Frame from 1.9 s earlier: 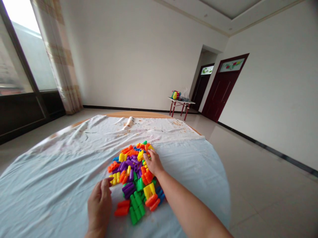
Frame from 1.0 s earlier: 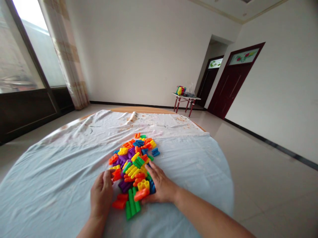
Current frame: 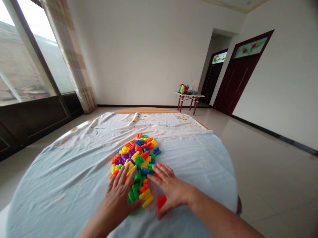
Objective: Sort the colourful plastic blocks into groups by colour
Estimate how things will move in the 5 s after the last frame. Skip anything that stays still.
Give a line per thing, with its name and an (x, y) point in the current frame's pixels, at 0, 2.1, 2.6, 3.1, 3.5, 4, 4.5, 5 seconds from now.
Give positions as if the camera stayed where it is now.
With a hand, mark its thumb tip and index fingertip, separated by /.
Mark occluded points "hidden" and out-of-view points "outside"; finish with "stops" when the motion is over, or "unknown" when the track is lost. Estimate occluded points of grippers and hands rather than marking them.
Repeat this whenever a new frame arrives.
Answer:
small green block: hidden (172, 152) (173, 139) stops
left hand: (138, 197)/(135, 169) (177, 194)/(174, 205) unknown
right hand: (158, 218)/(148, 174) (175, 155)/(170, 149) (175, 141)/(171, 137) (173, 139)/(171, 137) (161, 164)/(159, 162) (158, 171)/(154, 163) (153, 170)/(151, 166) (155, 166)/(154, 163)

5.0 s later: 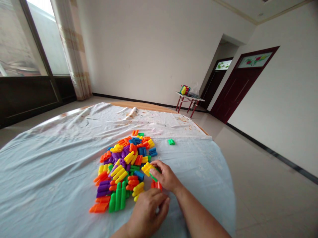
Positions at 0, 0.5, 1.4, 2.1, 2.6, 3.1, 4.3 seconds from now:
small yellow block: (147, 169) (149, 171) (168, 155) (186, 146) (192, 143) stops
small yellow block: hidden hidden (128, 157) (128, 157) (128, 157) (128, 157) (135, 161)
left hand: (165, 200)/(166, 209) (145, 174)/(146, 168) (153, 186)/(155, 183) unknown
right hand: (151, 171)/(149, 167) (151, 176)/(148, 168) (173, 160)/(170, 156) (185, 149)/(185, 144) (192, 144)/(192, 143) (169, 154)/(167, 152) (135, 165)/(132, 156)

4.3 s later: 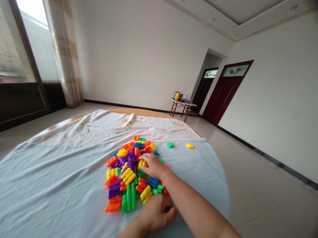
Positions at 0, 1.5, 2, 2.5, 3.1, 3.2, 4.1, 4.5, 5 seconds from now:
small yellow block: (141, 163) (191, 150) stops
small orange block: hidden hidden hidden hidden hidden hidden (158, 151) (170, 161) (190, 156)
right hand: (141, 167)/(138, 159) (192, 153)/(190, 147) (193, 154)/(193, 150) (190, 153)/(189, 148) (159, 172)/(157, 163) (160, 171)/(157, 164) (157, 154)/(155, 150) (170, 165)/(166, 159) (187, 159)/(187, 151)

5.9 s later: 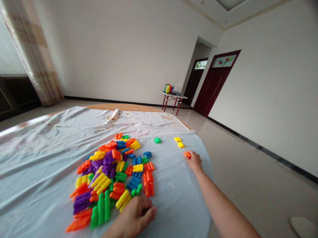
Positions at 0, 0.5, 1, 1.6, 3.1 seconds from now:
right hand: (186, 156)/(186, 152) (185, 153)/(185, 150) (184, 154)/(185, 149) (150, 162)/(148, 159) (148, 165)/(144, 157)

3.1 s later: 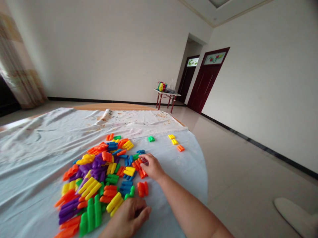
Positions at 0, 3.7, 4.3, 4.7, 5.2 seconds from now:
left hand: (151, 208)/(140, 221) (38, 200)/(51, 195) (46, 198)/(57, 193) (47, 197)/(59, 194) (48, 197)/(61, 195)
right hand: (141, 165)/(137, 157) (184, 154)/(188, 148) (134, 174)/(133, 166) (128, 185)/(127, 175) (116, 185)/(113, 179)

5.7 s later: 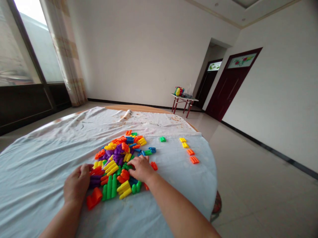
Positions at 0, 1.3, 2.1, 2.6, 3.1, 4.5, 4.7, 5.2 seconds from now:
small green block: hidden hidden (153, 156) (158, 157) (158, 159) (162, 144) stops
long green block: (110, 188) (132, 168) (119, 185) stops
left hand: (86, 167)/(92, 167) (85, 165)/(92, 164) (122, 163)/(123, 160) (80, 164)/(83, 164) (80, 163)/(85, 164) (81, 165)/(88, 166) stops
right hand: (128, 171)/(127, 166) (129, 179)/(134, 162) (155, 155)/(154, 149) (157, 158)/(156, 153) (157, 162)/(158, 155) (162, 147)/(162, 143) (154, 154)/(152, 152) (146, 169)/(146, 164)

